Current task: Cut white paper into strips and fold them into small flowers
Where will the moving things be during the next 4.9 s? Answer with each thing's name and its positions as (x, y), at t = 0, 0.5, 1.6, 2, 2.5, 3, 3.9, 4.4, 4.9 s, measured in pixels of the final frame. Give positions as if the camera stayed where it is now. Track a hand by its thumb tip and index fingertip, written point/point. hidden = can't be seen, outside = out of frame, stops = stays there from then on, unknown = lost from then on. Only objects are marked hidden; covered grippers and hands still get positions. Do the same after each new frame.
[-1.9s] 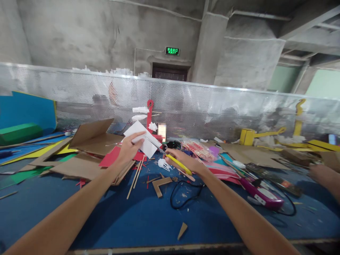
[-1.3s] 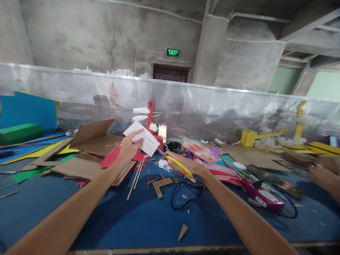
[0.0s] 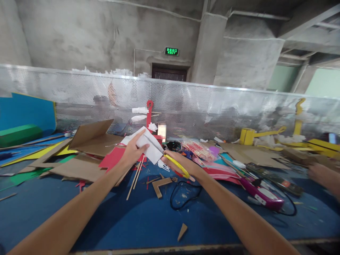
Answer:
yellow-handled scissors: (170, 159) (171, 157) (171, 158) (171, 158) (171, 159) (171, 159) (195, 173) (190, 178) (190, 178)
white paper sheet: (147, 145) (148, 144) (151, 150) (151, 151) (152, 154) (152, 154) (138, 169) (140, 172) (109, 166)
white paper strip: hidden hidden hidden hidden hidden hidden (162, 156) (163, 164) (165, 157)
left hand: (149, 144)/(145, 130) (144, 139)/(145, 132) (148, 145)/(148, 132) (149, 147)/(149, 133) (149, 147)/(151, 136) (149, 147)/(149, 135) (147, 156)/(155, 141) (148, 159)/(159, 144) (119, 154)/(129, 145)
right hand: (162, 160)/(163, 162) (163, 158)/(165, 159) (165, 160)/(168, 163) (163, 160)/(168, 164) (163, 161)/(168, 163) (162, 160)/(167, 163) (194, 171)/(195, 169) (162, 160)/(163, 161) (165, 153)/(167, 156)

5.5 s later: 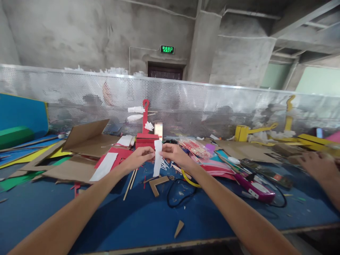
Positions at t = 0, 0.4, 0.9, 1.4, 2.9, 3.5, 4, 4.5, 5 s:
left hand: (156, 154)/(156, 158) (156, 156)/(156, 159) (156, 158)/(154, 160) (156, 157)/(155, 160) (155, 154)/(151, 153) (156, 156)/(156, 157) stops

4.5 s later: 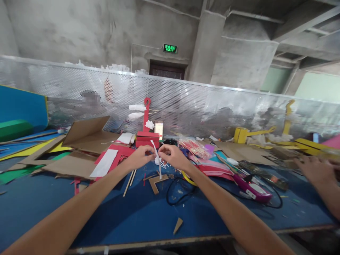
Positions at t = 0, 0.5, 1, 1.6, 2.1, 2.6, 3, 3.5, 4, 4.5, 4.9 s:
white paper strip: (158, 157) (156, 158) (156, 158) (157, 158) (157, 157) (156, 155) (156, 155) (164, 150) (171, 146) (156, 156) (154, 158)
white paper strip: hidden hidden hidden hidden hidden hidden hidden (139, 146) (143, 167) (137, 178) (137, 178)
left hand: (157, 155)/(157, 157) (157, 155)/(156, 157) (156, 155)/(156, 157) (156, 155)/(156, 157) (157, 153)/(154, 156) (157, 155)/(155, 157) (154, 152)/(150, 155) (134, 148)/(135, 145) (145, 158)/(145, 159) (152, 157)/(155, 145) (152, 157)/(154, 153)
right hand: (160, 155)/(159, 156) (159, 155)/(158, 156) (158, 155)/(158, 156) (159, 154)/(158, 156) (160, 153)/(158, 154) (158, 154)/(158, 155) (158, 155)/(161, 155) (169, 149)/(169, 149) (171, 143)/(170, 143) (158, 156)/(158, 157) (159, 159)/(158, 156)

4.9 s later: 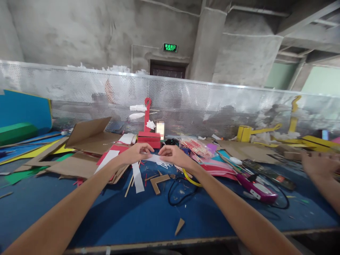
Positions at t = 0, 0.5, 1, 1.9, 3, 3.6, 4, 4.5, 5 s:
left hand: (153, 157)/(155, 153) (156, 158)/(153, 160) (155, 160)/(155, 162) (157, 164)/(156, 159) (158, 162)/(160, 153) (157, 152)/(159, 151) (154, 151)/(154, 148) (155, 152)/(158, 152) (153, 151)/(155, 151)
right hand: (160, 160)/(159, 156) (156, 168)/(157, 156) (159, 160)/(157, 161) (160, 158)/(156, 157) (162, 151)/(161, 149) (160, 157)/(159, 155) (158, 157)/(158, 159) (157, 159)/(159, 162) (159, 154)/(162, 163)

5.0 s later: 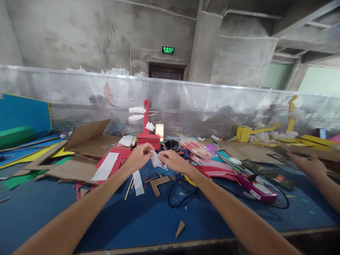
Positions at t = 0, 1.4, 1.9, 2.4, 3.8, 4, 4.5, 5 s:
left hand: (152, 153)/(154, 153) (156, 159)/(157, 161) (158, 159)/(156, 163) (158, 156)/(157, 161) (158, 155)/(157, 159) (159, 156)/(158, 160) (158, 155)/(156, 160) (158, 158)/(157, 162)
right hand: (158, 156)/(162, 164) (160, 161)/(160, 162) (157, 167)/(156, 160) (158, 156)/(156, 155) (160, 154)/(160, 155) (161, 152)/(161, 157) (159, 154)/(158, 156) (160, 155)/(160, 157)

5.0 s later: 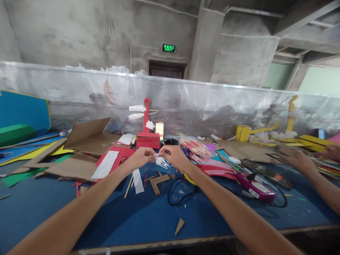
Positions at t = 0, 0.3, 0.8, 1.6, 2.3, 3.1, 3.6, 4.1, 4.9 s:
white paper strip: (156, 155) (158, 153) (157, 155) (158, 154) (157, 156) (158, 157) (159, 155) (157, 158) (144, 155)
left hand: (158, 157)/(157, 160) (158, 156)/(157, 159) (157, 158)/(156, 160) (155, 158)/(156, 159) (157, 158)/(156, 160) (154, 159)/(157, 160) (154, 158)/(156, 159) (156, 159)/(156, 162) (143, 158)/(144, 159)
right hand: (160, 154)/(159, 156) (160, 152)/(162, 159) (159, 156)/(159, 156) (162, 153)/(160, 152) (159, 157)/(158, 157) (162, 155)/(160, 157) (163, 153)/(162, 157) (160, 160)/(158, 160) (174, 163)/(173, 161)

